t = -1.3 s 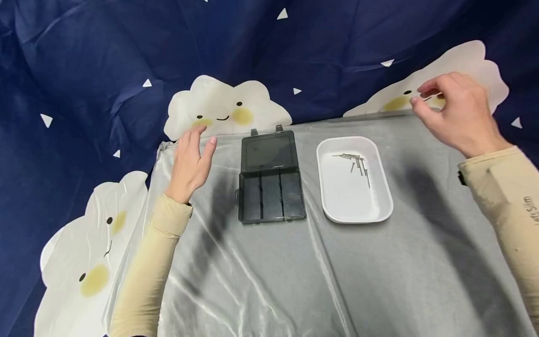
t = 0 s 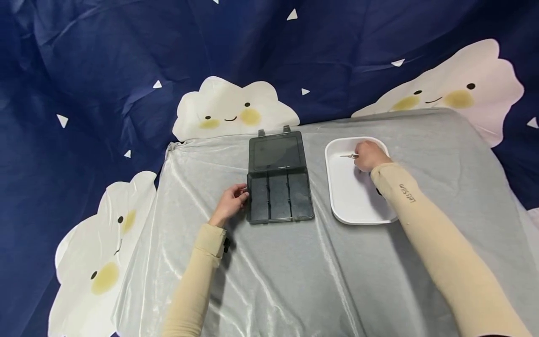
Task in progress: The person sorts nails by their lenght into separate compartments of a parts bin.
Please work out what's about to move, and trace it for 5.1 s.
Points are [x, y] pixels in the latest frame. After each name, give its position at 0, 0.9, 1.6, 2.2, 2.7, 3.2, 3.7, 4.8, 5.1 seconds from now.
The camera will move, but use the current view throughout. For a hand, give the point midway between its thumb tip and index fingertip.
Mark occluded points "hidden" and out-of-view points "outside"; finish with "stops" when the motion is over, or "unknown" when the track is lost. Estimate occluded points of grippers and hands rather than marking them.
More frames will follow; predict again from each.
long steel nail: hidden hidden hidden hidden hidden [362, 157] [357, 152] [314, 149] [308, 163]
right hand: [362, 157] [361, 165] [359, 172] [360, 170] [362, 162] [367, 155] [363, 153] [320, 152] [308, 157]

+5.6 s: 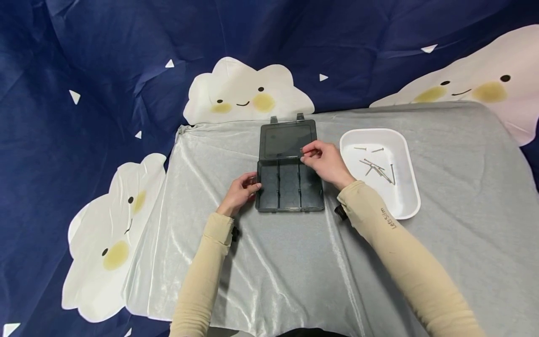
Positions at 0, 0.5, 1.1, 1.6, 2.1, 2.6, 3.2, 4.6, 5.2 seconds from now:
long steel nail: [303, 157] [294, 165] [292, 172] [289, 174] [289, 181] stops
right hand: [308, 155] [300, 164] [298, 170] [297, 170] [303, 161] [337, 140] [375, 146] [375, 162] [376, 164]

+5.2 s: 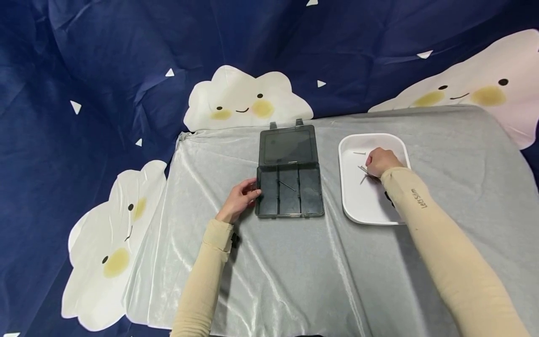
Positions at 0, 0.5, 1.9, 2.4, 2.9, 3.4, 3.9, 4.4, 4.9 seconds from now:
long steel nail: hidden hidden [367, 157] [368, 152] [365, 148] [347, 144] [319, 156] [297, 174] [291, 189]
right hand: [375, 168] [376, 170] [376, 162] [375, 158] [371, 153] [356, 150] [329, 161] [305, 175] [297, 188]

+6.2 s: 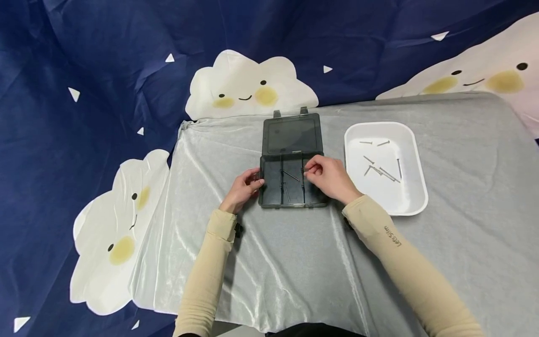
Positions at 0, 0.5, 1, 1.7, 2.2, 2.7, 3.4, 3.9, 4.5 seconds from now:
long steel nail: [387, 173] hidden hidden [380, 171] [379, 174] [378, 180] [380, 178] [379, 177] [372, 168]
right hand: [313, 171] [349, 160] [384, 167] [392, 172] [391, 177] [390, 182] [390, 182] [390, 180] [379, 169]

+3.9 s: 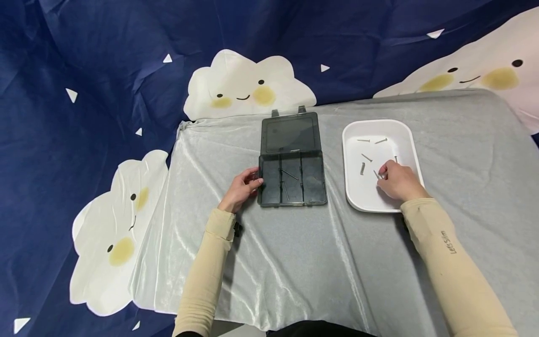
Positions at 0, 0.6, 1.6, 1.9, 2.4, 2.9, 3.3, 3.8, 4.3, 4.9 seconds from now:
long steel nail: [377, 175] [370, 165] [336, 169] [318, 179] [299, 186] [293, 189] [291, 190] stops
right hand: [388, 178] [377, 167] [340, 163] [322, 172] [305, 181] [302, 184] [304, 185] [316, 175] [351, 168] [382, 175]

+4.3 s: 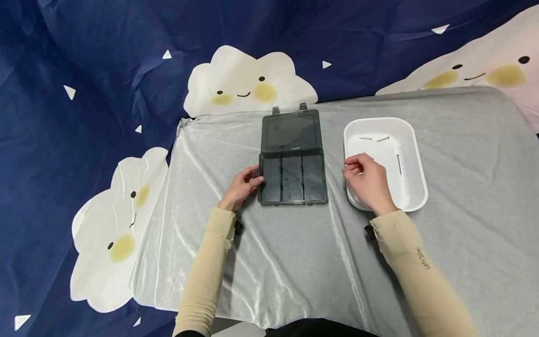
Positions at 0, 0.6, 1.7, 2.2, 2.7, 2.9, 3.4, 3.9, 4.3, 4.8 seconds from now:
long steel nail: [380, 178] [380, 178] [377, 180] [375, 181] [375, 181] [375, 181] [375, 178] [372, 162] [366, 158] [345, 154]
right hand: [352, 166] [383, 174] [386, 180] [382, 184] [382, 185] [382, 185] [382, 181] [382, 170] [373, 161] [353, 156]

